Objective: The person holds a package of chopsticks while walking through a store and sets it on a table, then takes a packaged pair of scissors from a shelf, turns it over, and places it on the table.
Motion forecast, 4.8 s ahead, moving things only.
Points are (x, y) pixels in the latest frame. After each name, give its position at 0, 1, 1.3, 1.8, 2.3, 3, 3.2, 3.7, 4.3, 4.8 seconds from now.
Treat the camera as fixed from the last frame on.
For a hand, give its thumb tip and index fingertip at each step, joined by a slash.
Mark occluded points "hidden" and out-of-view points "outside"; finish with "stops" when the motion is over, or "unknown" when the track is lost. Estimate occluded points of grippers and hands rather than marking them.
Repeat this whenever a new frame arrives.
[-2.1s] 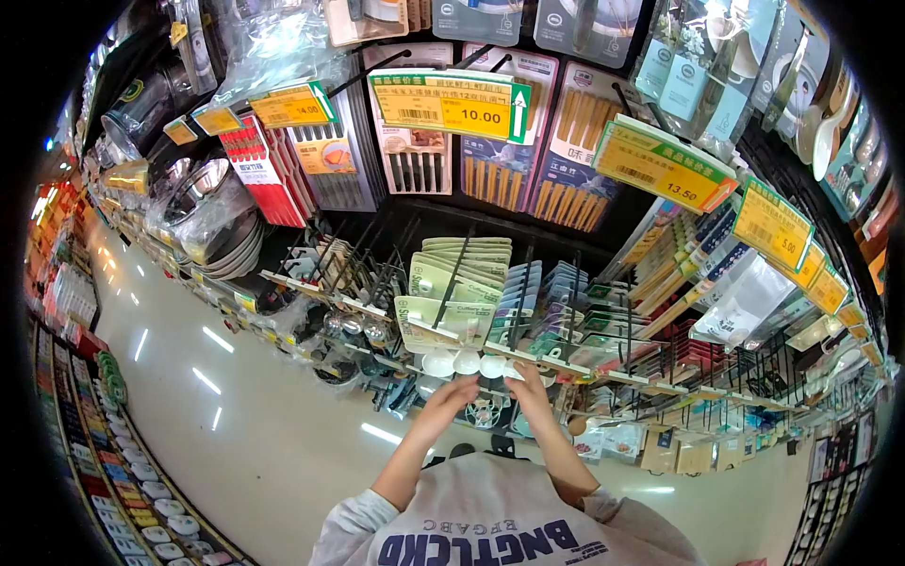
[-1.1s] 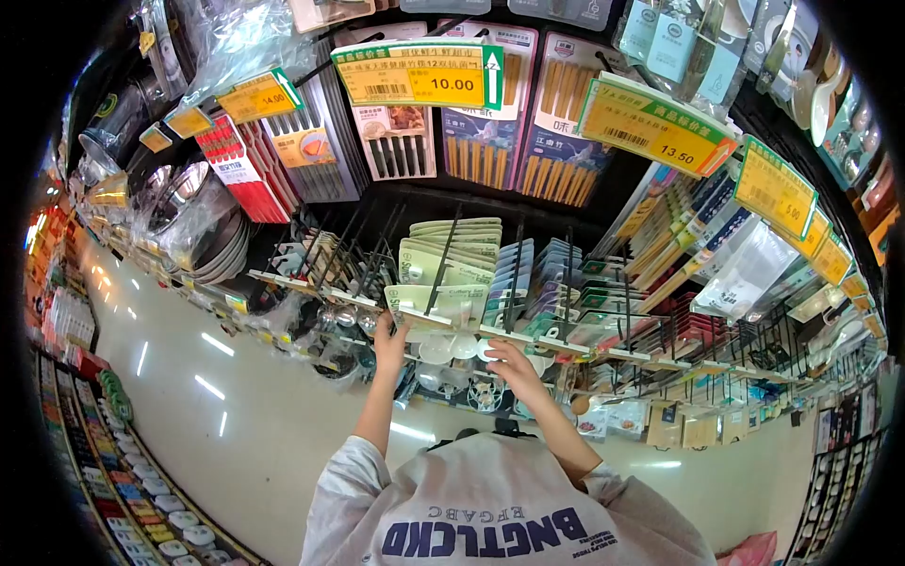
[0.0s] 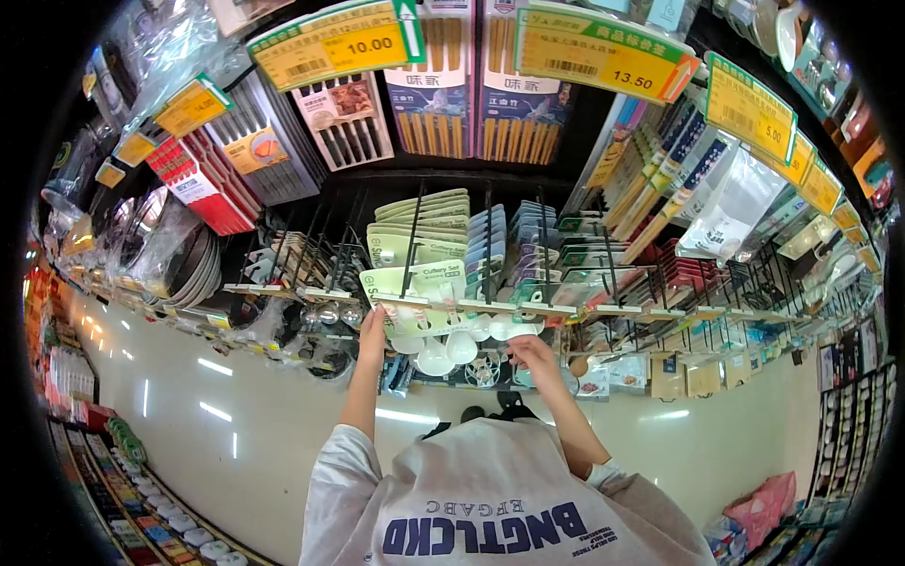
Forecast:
packaged scissors with red and yellow handles: hidden (590, 295) (591, 302) (595, 343) (606, 407) (726, 445) (759, 470) (771, 524) (818, 494) (831, 465)
left hand: (378, 306)/(389, 307) (572, 331)/(556, 300) (570, 326)/(550, 298) (568, 355)/(564, 342) (567, 431)/(565, 429) (701, 452)/(697, 452) (737, 474)/(733, 472) (758, 534)/(757, 529) (814, 489)/(811, 485) (828, 463)/(827, 460)
right hand: (517, 347)/(510, 344) (618, 313)/(625, 290) (615, 317)/(618, 294) (628, 335)/(622, 332) (641, 412)/(637, 402) (691, 492)/(694, 475) (725, 518)/(733, 496) (744, 558)/(752, 542) (802, 507)/(805, 501) (819, 479)/(821, 472)

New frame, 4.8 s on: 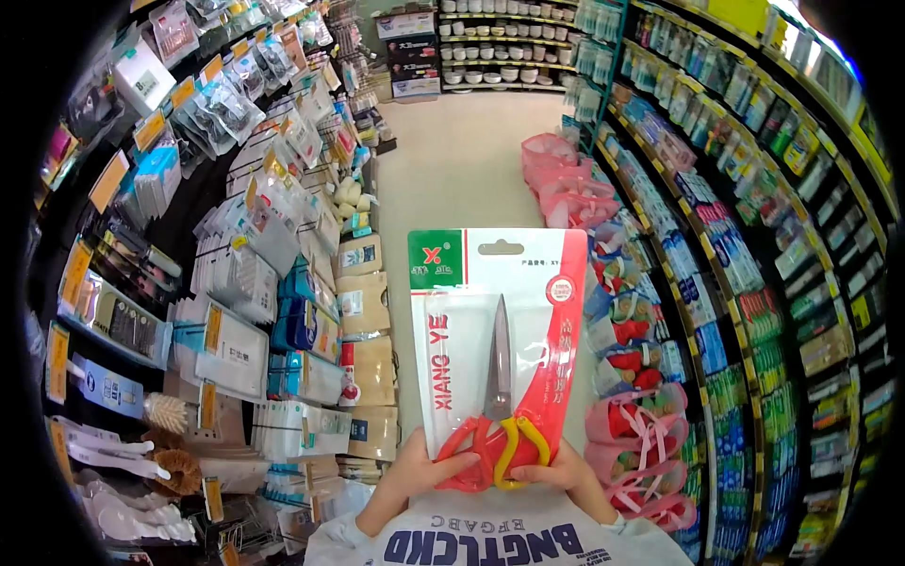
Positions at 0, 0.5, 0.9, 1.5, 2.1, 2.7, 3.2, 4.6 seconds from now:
packaged scissors with red and yellow handles: (498, 361) (544, 167) (543, 142) (444, 72) (401, 78) (429, 48) (440, 42) (421, 20)
left hand: (475, 456)/(472, 418) (551, 215)/(501, 181) (583, 199)/(542, 165) (425, 89)/(441, 92) (394, 91)/(403, 90) (425, 56)/(426, 57) (427, 47)/(436, 50) (423, 21)/(425, 26)
right hand: (512, 479)/(502, 428) (581, 236)/(568, 223) (575, 171)/(561, 158) (482, 100)/(473, 86) (445, 84)/(433, 75) (466, 54)/(456, 48) (466, 47)/(463, 41) (443, 24)/(438, 18)

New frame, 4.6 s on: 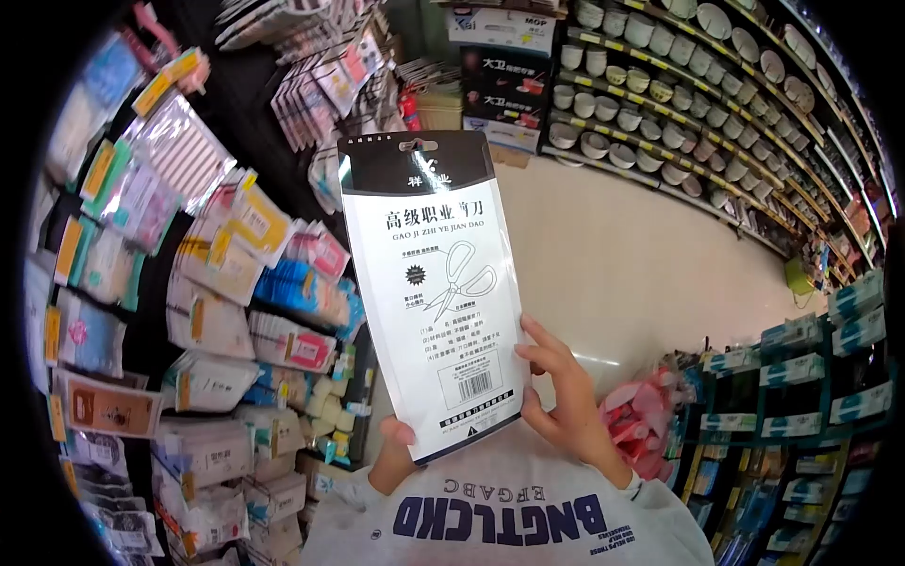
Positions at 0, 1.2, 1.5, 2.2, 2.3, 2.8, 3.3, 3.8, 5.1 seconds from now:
packaged scissors with red and yellow handles: (436, 297) (618, 109) (593, 104) (564, 39) (560, 34) (543, 25) (476, 4) (452, 1) outside
left hand: (410, 435)/(449, 338) (585, 103)/(591, 81) (557, 89)/(551, 89) (563, 33)/(563, 40) (566, 32)/(563, 38) (543, 21)/(545, 30) (473, 7)/(474, 11) (450, 8)/(448, 9) (436, 7)/(438, 11)
right hand: (534, 389)/(527, 349) (595, 130)/(595, 128) (582, 126)/(580, 125) (584, 39)/(575, 46) (583, 38)/(575, 44) (564, 32)/(558, 36) (492, 5)/(487, 7) (466, 3)/(462, 5) outside/(450, 1)

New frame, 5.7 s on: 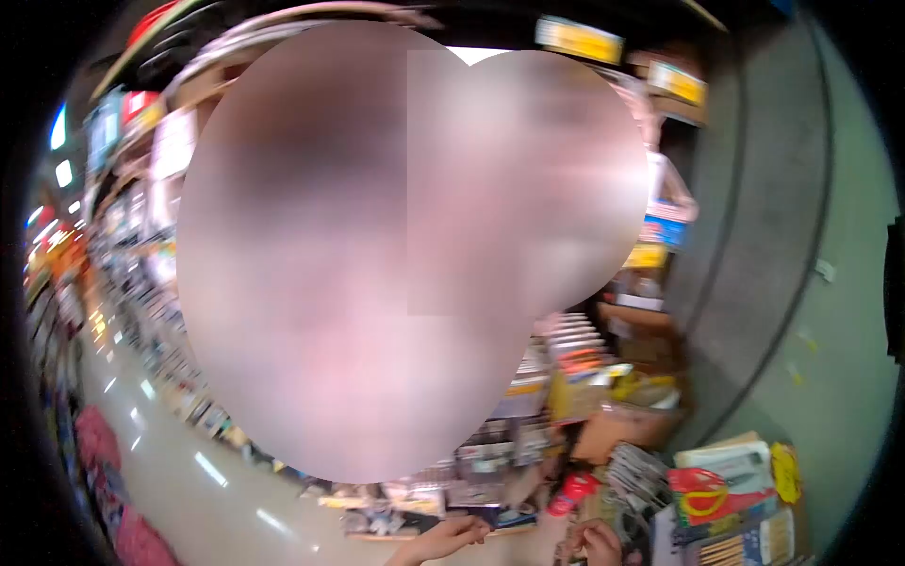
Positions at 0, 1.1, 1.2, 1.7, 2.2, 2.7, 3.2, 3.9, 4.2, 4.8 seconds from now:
left hand: (482, 531)/(488, 532) (120, 515)/(126, 514) (112, 492)/(118, 491) (106, 466)/(111, 466) (78, 443)/(81, 442) (76, 430)/(79, 430) (80, 390)/(82, 390) (78, 362)/(81, 363) (72, 365)/(74, 366) (73, 353)/(75, 355)
right hand: (589, 529)/(582, 529) (119, 446)/(121, 452) (104, 413)/(106, 420) (64, 368)/(59, 366) unknown

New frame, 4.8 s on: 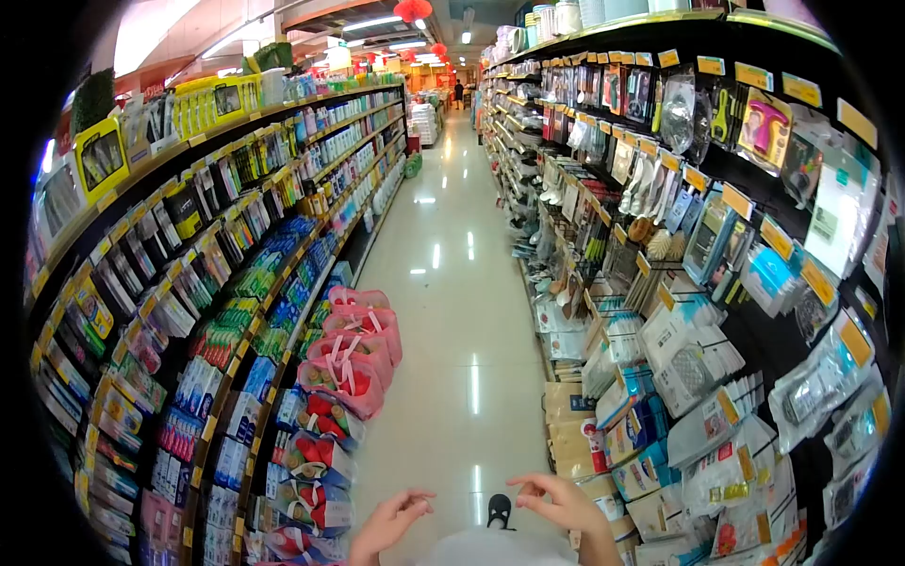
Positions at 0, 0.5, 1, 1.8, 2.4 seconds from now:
left hand: (423, 506)/(431, 500) (480, 382)/(484, 380) (465, 284)/(469, 286) (428, 237)/(432, 238) (463, 197)/(465, 197)
right hand: (521, 501)/(511, 485) (557, 382)/(548, 377) (524, 289)/(521, 288) (465, 228)/(464, 231) (488, 197)/(486, 200)

